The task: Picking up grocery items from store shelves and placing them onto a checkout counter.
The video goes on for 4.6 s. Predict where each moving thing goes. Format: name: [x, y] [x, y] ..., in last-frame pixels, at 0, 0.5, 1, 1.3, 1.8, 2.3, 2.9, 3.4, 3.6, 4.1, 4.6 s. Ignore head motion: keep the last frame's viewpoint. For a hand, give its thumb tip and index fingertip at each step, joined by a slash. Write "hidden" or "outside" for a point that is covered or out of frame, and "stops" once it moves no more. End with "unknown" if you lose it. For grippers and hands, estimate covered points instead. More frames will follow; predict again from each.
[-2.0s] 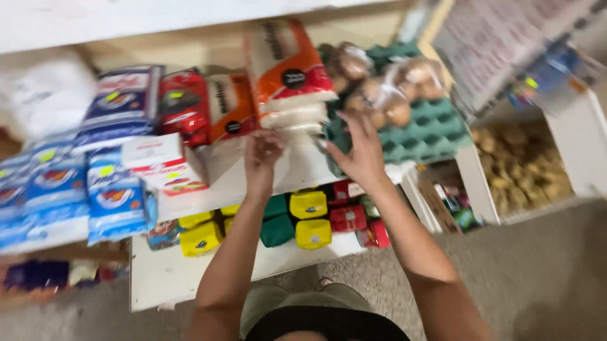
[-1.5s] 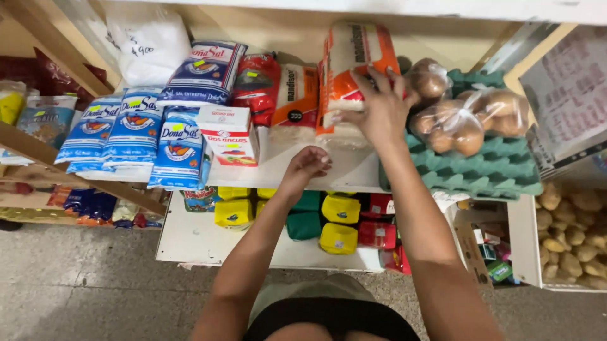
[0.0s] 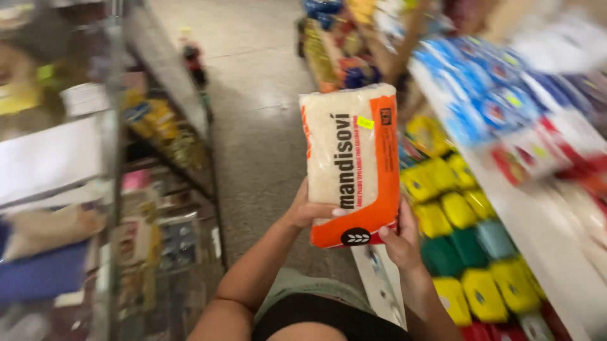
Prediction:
orange and clear Mandisoví rice bag: [352, 166] [154, 132] [56, 150] [36, 163] [30, 164] [41, 158] [45, 156] [54, 168] stops
left hand: [348, 216]/[353, 169] [138, 136]/[132, 125] [45, 143]/[14, 146] [58, 162]/outside [72, 152]/[40, 146] [91, 149]/[45, 142] [99, 153]/[51, 143] [145, 155]/[121, 137] [201, 160]/[191, 144] [454, 208]/[470, 193] [584, 254]/[600, 246]
right hand: [380, 227]/[394, 185] [218, 157]/[217, 131] [118, 153]/[111, 132] [103, 176]/[91, 145] [112, 179]/[97, 146] [100, 182]/[102, 143] [107, 177]/[110, 145] [184, 161]/[185, 144] [277, 153]/[280, 138] [552, 239]/[574, 232] outside

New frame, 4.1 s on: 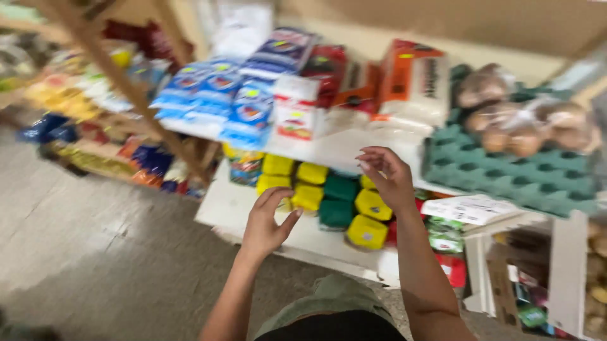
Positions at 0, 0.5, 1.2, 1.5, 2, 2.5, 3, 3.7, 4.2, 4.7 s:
orange and clear Mandisoví rice bag: [414, 81] [428, 68] [421, 68] [421, 69] [414, 91] [390, 130] [385, 153] [83, 322] outside outside
left hand: [298, 212]/[294, 193] [379, 153]/[379, 141] [401, 105]/[397, 76] [391, 111]/[393, 103] [394, 107]/[384, 98] [381, 145]/[378, 141] [382, 178]/[377, 163] outside/[85, 338] outside outside
right hand: [359, 166]/[362, 149] [385, 107]/[412, 81] [404, 99]/[413, 81] [407, 101]/[423, 81] [393, 140]/[402, 111] [375, 179]/[377, 160] [399, 200]/[391, 202] [189, 322]/[160, 289] outside outside

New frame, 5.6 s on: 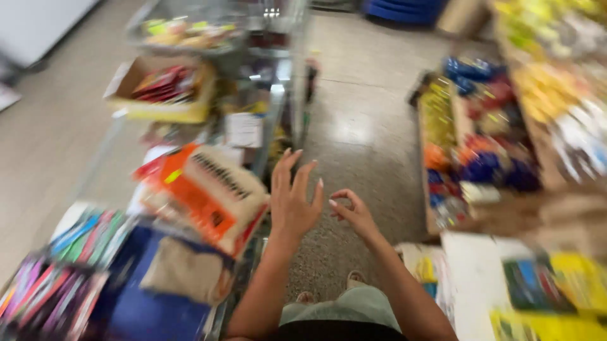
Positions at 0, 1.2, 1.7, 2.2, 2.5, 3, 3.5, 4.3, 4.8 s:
left hand: [319, 180]/[316, 161] outside outside outside outside outside outside outside outside
right hand: [332, 203]/[333, 196] outside outside outside outside unknown

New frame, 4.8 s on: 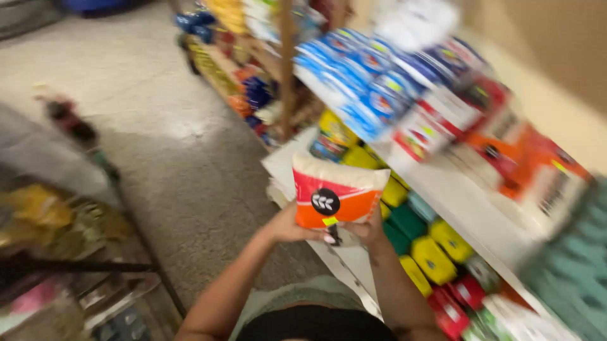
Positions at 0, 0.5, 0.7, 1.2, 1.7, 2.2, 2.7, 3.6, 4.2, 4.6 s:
orange and clear Mandisoví rice bag: [337, 199] [60, 200] outside outside outside outside outside stops
left hand: [328, 242]/[331, 210] [86, 215]/[65, 202] outside outside outside outside outside [238, 187]/[239, 174] [427, 191]/[436, 178] [525, 190]/[540, 178]
right hand: [334, 225]/[344, 194] [115, 210]/[111, 168] [40, 257]/[14, 209] outside outside outside [0, 259]/outside [275, 182]/[279, 172] [520, 201]/[546, 191] [497, 201]/[547, 178]

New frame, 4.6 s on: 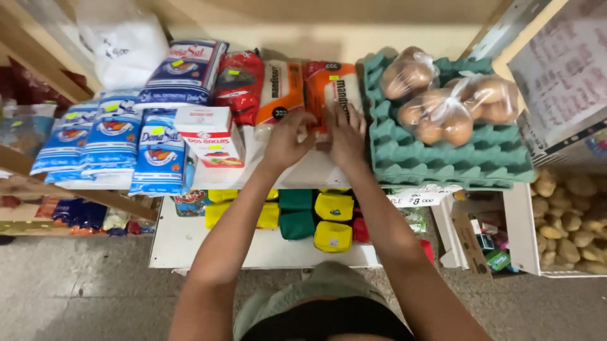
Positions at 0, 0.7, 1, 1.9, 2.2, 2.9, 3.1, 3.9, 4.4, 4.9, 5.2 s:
orange and clear Mandisoví rice bag: [334, 98] [329, 87] [324, 94] [376, 150] [362, 142] [284, 235] [240, 241] outside outside outside hidden
left hand: [316, 134]/[315, 118] [320, 122]/[319, 115] [325, 126]/[317, 126] [337, 118]/[335, 104] [334, 117]/[319, 107] [247, 188]/[238, 175] [160, 212]/[173, 189] outside outside unknown
right hand: [317, 148]/[326, 106] [333, 116]/[347, 99] [342, 122]/[351, 109] [428, 175]/[418, 163] [402, 158]/[394, 149] [300, 222]/[297, 202] [268, 261]/[261, 236] outside outside outside outside

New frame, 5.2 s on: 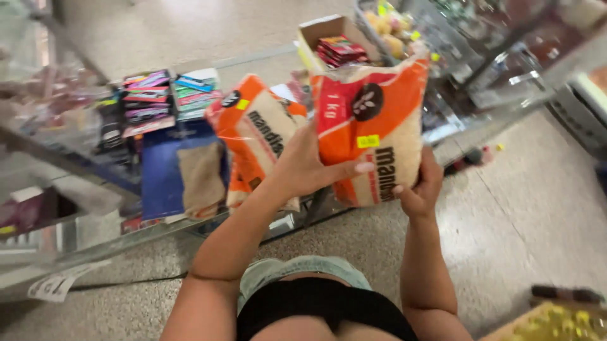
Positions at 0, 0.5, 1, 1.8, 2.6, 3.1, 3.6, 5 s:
orange and clear Mandisoví rice bag: [370, 133] [273, 130] [262, 135] [257, 133] hidden hidden hidden hidden
left hand: [371, 167]/[356, 115] [233, 95]/[228, 111] [223, 114]/[183, 89] [483, 268]/[491, 238] outside outside outside outside
right hand: [394, 192]/[403, 154] [284, 133]/[285, 101] [309, 159]/[320, 117] [443, 237]/[452, 223] outside outside unknown

